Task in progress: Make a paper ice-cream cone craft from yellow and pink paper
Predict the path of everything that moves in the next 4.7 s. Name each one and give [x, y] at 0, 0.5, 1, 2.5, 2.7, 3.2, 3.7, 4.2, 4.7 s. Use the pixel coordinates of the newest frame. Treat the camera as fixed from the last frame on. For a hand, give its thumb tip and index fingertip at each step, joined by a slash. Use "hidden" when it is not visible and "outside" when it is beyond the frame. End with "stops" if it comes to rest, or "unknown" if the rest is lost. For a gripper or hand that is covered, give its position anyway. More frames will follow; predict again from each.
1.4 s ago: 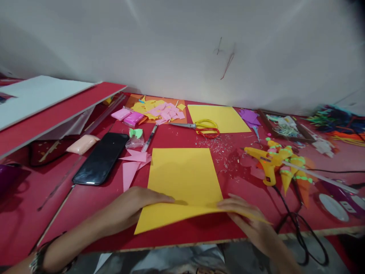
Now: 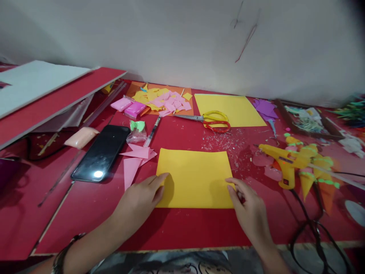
left hand: [159, 187]/[166, 175] [158, 186]/[168, 175] [182, 211]/[194, 187] [173, 252]/[196, 208] [160, 252]/[185, 212] [133, 250]/[159, 213] [131, 250]/[158, 216] [132, 231]/[154, 217] [151, 219]/[161, 197]
right hand: [230, 187]/[227, 181] [229, 188]/[223, 181] [231, 189]/[224, 181] [231, 189]/[225, 181] [231, 189]/[225, 181] [231, 189]/[228, 179] [176, 242]/[170, 214] [227, 229]/[218, 212] [232, 218]/[228, 204]

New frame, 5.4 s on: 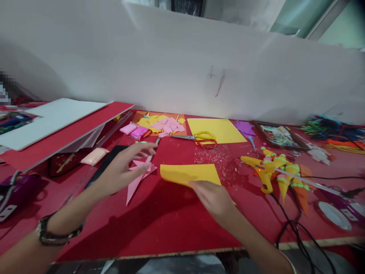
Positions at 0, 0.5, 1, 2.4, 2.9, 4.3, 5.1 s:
yellow paper sheet: [191, 177] [195, 174] [196, 175] hidden [192, 196] [201, 190] [186, 204]
left hand: [150, 163]/[157, 149] [179, 156]/[182, 154] unknown
right hand: [198, 189]/[190, 187] [219, 165]/[210, 160] [221, 157]/[214, 159] [238, 166]/[236, 169] [206, 175]/[205, 179] [220, 172]/[217, 174] [213, 177]/[212, 180]

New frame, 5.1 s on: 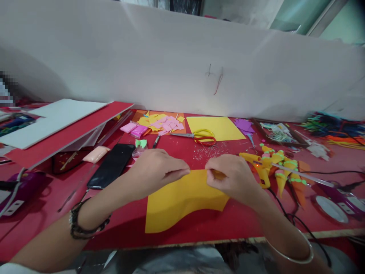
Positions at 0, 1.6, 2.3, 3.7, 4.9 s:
yellow paper sheet: [184, 196] [187, 162] [191, 152] [189, 170] [192, 152]
left hand: [186, 170]/[180, 175] [155, 158]/[172, 155] [201, 194]/[194, 166] [197, 191]/[192, 166] [139, 133]/[135, 115]
right hand: [210, 172]/[209, 175] [221, 152]/[219, 157] [180, 201]/[189, 168] [189, 195]/[188, 173] [227, 148]/[219, 148]

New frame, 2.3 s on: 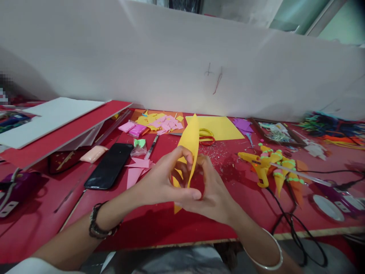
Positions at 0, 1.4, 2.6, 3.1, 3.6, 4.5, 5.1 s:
yellow paper sheet: [189, 152] [188, 170] [191, 152] [188, 147] [185, 162] [186, 161] [185, 167]
left hand: [200, 194]/[193, 166] [196, 192]/[191, 166] [137, 132]/[133, 114] [172, 116]/[169, 122] [174, 117]/[161, 132] [155, 135]/[140, 145] [134, 147]/[137, 137]
right hand: [179, 201]/[188, 168] [187, 195]/[187, 173] [226, 148]/[218, 147] [222, 154]/[212, 149] [227, 150]/[221, 159] [231, 155]/[224, 158] [232, 162]/[226, 158]

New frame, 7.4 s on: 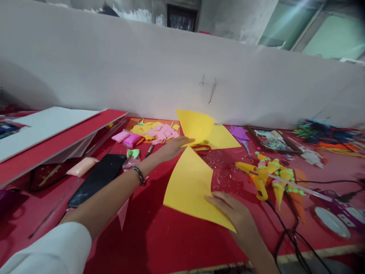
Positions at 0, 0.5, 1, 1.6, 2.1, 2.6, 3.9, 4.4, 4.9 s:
yellow paper sheet: [193, 189] [186, 211] [180, 205] [181, 198] stops
yellow paper half sheet: [195, 127] [199, 157] stops
left hand: [185, 144]/[192, 142] [168, 181]/[180, 174] [148, 219]/[156, 198] [178, 257]/[186, 215] unknown
right hand: [218, 218]/[208, 199] [215, 229]/[205, 218] [204, 207]/[202, 213] [200, 194]/[205, 204] [202, 193]/[205, 199] stops

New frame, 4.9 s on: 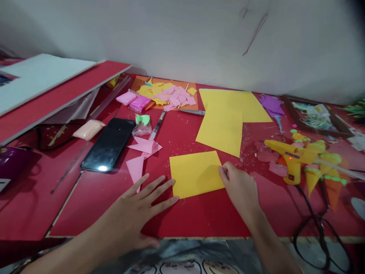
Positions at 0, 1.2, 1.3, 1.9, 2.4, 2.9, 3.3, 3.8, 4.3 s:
yellow paper sheet: [197, 174] [198, 174] [199, 175] [195, 167] [217, 193] [219, 187] [203, 187] [204, 191] [206, 184]
left hand: [162, 245]/[179, 198] [162, 248]/[179, 200] [162, 247]/[179, 201] [181, 187]/[186, 181] [207, 169]/[207, 162] [172, 147]/[171, 152] [204, 177]/[186, 180] [198, 176]/[194, 173] [193, 170]/[194, 164]
right hand: [221, 169]/[225, 174] [238, 200]/[234, 188] [240, 196]/[239, 185] [214, 182]/[204, 176] [220, 170]/[216, 169] [232, 171]/[229, 174] [225, 167]/[216, 162] [236, 167]/[230, 173] [235, 177]/[229, 177]

